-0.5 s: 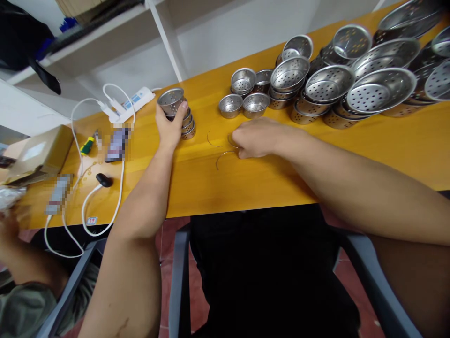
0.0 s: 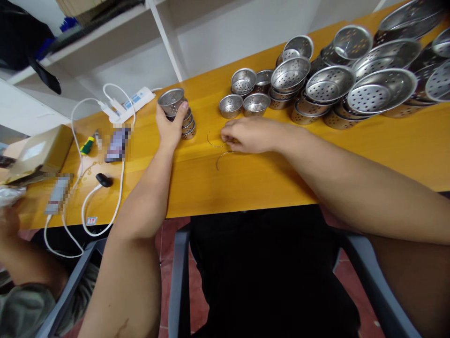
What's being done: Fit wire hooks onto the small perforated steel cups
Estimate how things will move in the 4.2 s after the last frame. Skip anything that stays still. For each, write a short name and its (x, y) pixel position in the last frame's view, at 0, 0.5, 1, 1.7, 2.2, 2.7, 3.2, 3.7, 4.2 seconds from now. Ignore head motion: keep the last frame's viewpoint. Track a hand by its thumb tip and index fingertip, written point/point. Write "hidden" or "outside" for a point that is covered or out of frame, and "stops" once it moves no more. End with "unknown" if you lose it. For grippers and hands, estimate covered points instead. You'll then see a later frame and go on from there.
thin curved wire hook: (213, 144) (213, 144) (213, 144) (213, 144) (213, 144) (213, 144) (213, 144) (227, 147) (221, 126)
thin curved wire hook: (221, 155) (221, 155) (221, 155) (219, 155) (223, 156) (227, 156) (232, 155) (238, 154) (245, 152)
right hand: (232, 143)/(227, 145) (241, 151)/(237, 154) (237, 154)/(234, 158) (238, 156)/(235, 158) (223, 148)/(225, 145) (236, 153)/(233, 151) (230, 149)/(229, 152) (241, 159)/(239, 156) (231, 136)/(233, 137)

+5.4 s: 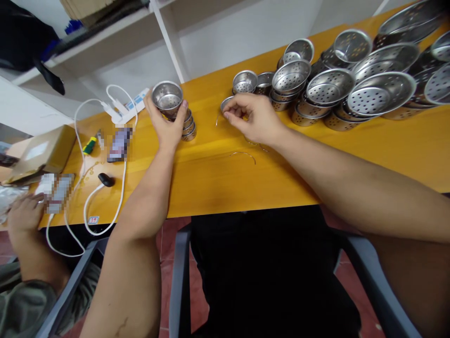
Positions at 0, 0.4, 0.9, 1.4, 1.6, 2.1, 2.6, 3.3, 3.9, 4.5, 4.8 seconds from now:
small perforated steel cup: (167, 98) (207, 113) (205, 112) (207, 118) (209, 121) (210, 120) (211, 121) (210, 122) (211, 121) (213, 123) (214, 125)
thin curved wire hook: (219, 116) (232, 100) (232, 98) (231, 100) (230, 97) (232, 90) (224, 97) (232, 106) (230, 106) stops
left hand: (185, 113)/(183, 99) (220, 128)/(202, 96) (216, 134)/(198, 99) (215, 135)/(201, 103) (221, 138)/(204, 105) (221, 138)/(207, 108) (222, 137)/(209, 109) (222, 137)/(209, 108) (223, 137)/(211, 110) (225, 139)/(213, 112) (225, 141)/(214, 112)
right hand: (215, 121)/(216, 112) (227, 98)/(223, 97) (227, 98)/(230, 103) (231, 98)/(228, 105) (231, 98)/(231, 104) (228, 101)/(228, 108) (221, 102)/(228, 105) (223, 102)/(230, 105) (219, 108)/(230, 107) (220, 111)/(227, 107) (220, 107)/(219, 108)

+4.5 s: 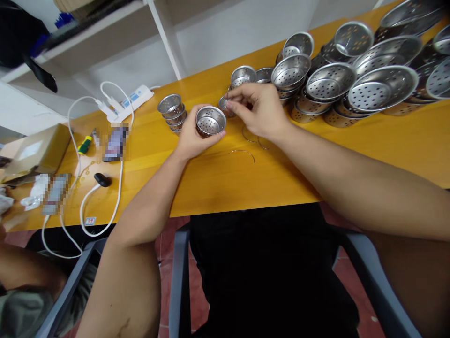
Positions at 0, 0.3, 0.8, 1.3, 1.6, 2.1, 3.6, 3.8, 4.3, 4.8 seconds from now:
small perforated steel cup: (210, 121) (212, 122) (211, 122) (212, 123) (212, 123) (218, 133) (213, 126) stops
thin curved wire hook: (226, 101) (226, 104) (220, 112) (224, 108) (222, 110) (225, 123) (247, 143) (247, 146) (245, 144) (238, 141)
left hand: (223, 137)/(211, 109) (223, 139)/(212, 110) (223, 138)/(212, 109) (223, 138)/(212, 110) (223, 139)/(212, 109) (230, 152)/(222, 124) (226, 142)/(216, 115) stops
right hand: (217, 107)/(224, 104) (217, 104)/(217, 104) (218, 115)/(212, 116) (219, 109)/(221, 110) (221, 111)/(220, 114) (220, 122)/(219, 125) (250, 154)/(257, 147) (255, 150)/(258, 152) (241, 153)/(254, 143) (240, 150)/(244, 146)

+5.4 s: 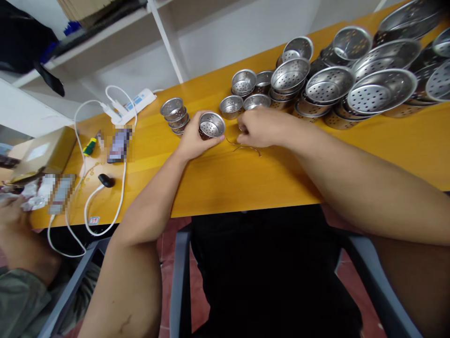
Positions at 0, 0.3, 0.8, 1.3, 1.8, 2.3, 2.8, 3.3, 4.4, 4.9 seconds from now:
small perforated steel cup: (211, 126) (205, 122) (203, 121) (209, 124) (211, 126) (214, 129) (216, 130) (216, 131) (210, 145) (210, 145)
thin curved wire hook: (238, 131) (232, 118) (229, 105) (222, 111) (229, 113) (224, 110) (223, 110) (221, 113) (213, 135) (215, 141)
left hand: (224, 141)/(213, 115) (218, 138)/(206, 110) (217, 135)/(205, 106) (221, 141)/(209, 114) (222, 143)/(212, 114) (224, 148)/(218, 120) (225, 148)/(219, 120) (222, 144)/(221, 124) (198, 103)/(221, 147) (212, 111)/(225, 145)
right hand: (238, 137)/(242, 136) (230, 125)/(226, 123) (219, 112)/(224, 104) (222, 111)/(217, 108) (231, 98)/(220, 101) (227, 102)/(216, 97) (232, 102)/(217, 104) (223, 114)/(218, 120) (212, 132)/(198, 126) (208, 136)/(204, 131)

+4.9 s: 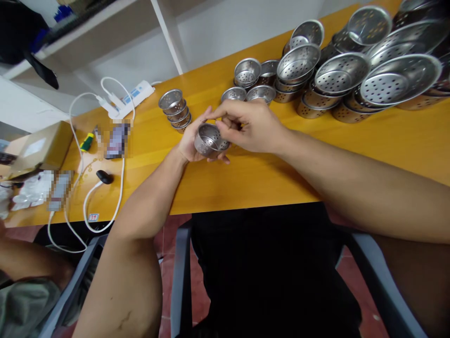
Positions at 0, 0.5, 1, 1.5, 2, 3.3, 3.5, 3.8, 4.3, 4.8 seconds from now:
small perforated steel cup: (211, 139) (224, 118) (221, 122) (222, 118) (220, 118) (220, 116) (220, 116) (221, 118) (222, 119) (219, 112)
thin curved wire hook: (217, 135) (229, 106) (225, 109) (228, 104) (230, 102) (228, 102) (227, 102) (227, 103) (226, 107) (226, 101)
left hand: (213, 103)/(226, 139) (221, 111)/(225, 113) (207, 97)/(230, 117) (206, 98)/(230, 115) (205, 93)/(234, 114) (204, 93)/(230, 108) (204, 95)/(230, 110) (206, 94)/(231, 113) (208, 94)/(231, 115) (219, 107)/(218, 107)
right hand: (209, 130)/(204, 124) (217, 108)/(220, 107) (215, 110)/(218, 109) (219, 106)/(218, 104) (214, 106)/(223, 105) (211, 113)/(224, 105) (212, 112)/(223, 106) (213, 112)/(224, 106) (214, 114)/(228, 108) (215, 103)/(227, 104)

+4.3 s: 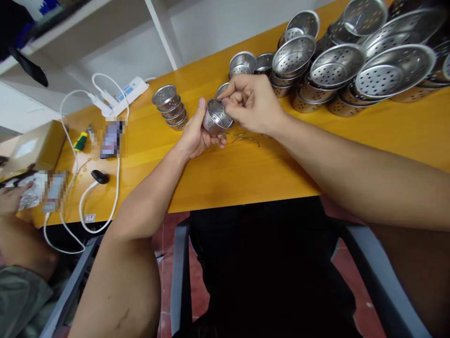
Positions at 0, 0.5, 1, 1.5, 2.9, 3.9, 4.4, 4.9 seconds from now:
small perforated steel cup: (217, 115) (215, 109) (204, 104) (205, 105) (255, 84) stops
thin curved wire hook: (221, 102) (220, 96) (215, 109) (215, 112) hidden hidden hidden hidden
thin curved wire hook: (250, 139) (250, 139) (250, 139) (250, 139) (250, 139) (248, 153) (251, 148) (250, 142)
left hand: (202, 90)/(226, 111) (214, 103)/(213, 103) (207, 101)/(202, 100) (210, 103)/(204, 99) (189, 99)/(164, 94) (178, 88)/(166, 95) (175, 88)/(169, 94) (174, 90)/(166, 89)
right hand: (208, 110)/(222, 104) (209, 99)/(222, 100) (205, 123)/(214, 115) (207, 126)/(216, 117) unknown

